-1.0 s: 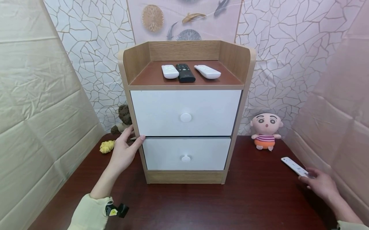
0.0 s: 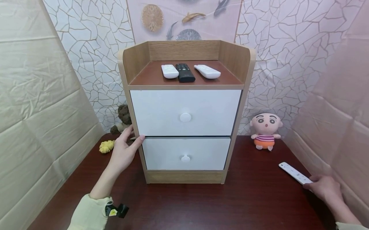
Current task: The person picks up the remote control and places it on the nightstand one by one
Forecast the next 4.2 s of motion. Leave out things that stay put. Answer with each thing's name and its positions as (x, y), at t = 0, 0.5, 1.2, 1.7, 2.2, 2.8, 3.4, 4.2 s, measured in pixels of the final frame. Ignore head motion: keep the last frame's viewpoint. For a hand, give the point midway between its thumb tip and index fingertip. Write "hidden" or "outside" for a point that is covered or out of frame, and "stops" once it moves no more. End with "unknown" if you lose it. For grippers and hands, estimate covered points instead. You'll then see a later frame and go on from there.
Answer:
slim white remote control with red button: (296, 174) (298, 175) (301, 172) (302, 158) (301, 143) (303, 133) (301, 132) (300, 124)
right hand: (310, 181) (306, 184) (312, 178) (314, 166) (312, 153) (314, 145) (313, 143) (312, 135)

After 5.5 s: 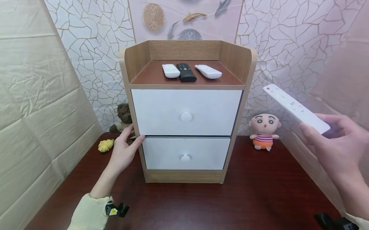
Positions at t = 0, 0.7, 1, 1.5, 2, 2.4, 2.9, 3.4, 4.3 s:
slim white remote control with red button: (296, 108) (292, 105) (289, 103) (287, 100) (285, 101) (282, 101) (281, 100) (276, 98) (250, 85)
right hand: (308, 122) (306, 118) (304, 116) (302, 114) (300, 117) (298, 116) (298, 115) (294, 112) (265, 93)

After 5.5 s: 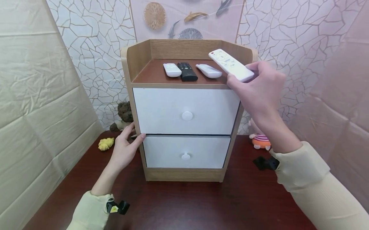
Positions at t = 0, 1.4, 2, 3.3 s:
slim white remote control with red button: (231, 65) (228, 72) (227, 74) (225, 73)
right hand: (242, 72) (238, 75) stops

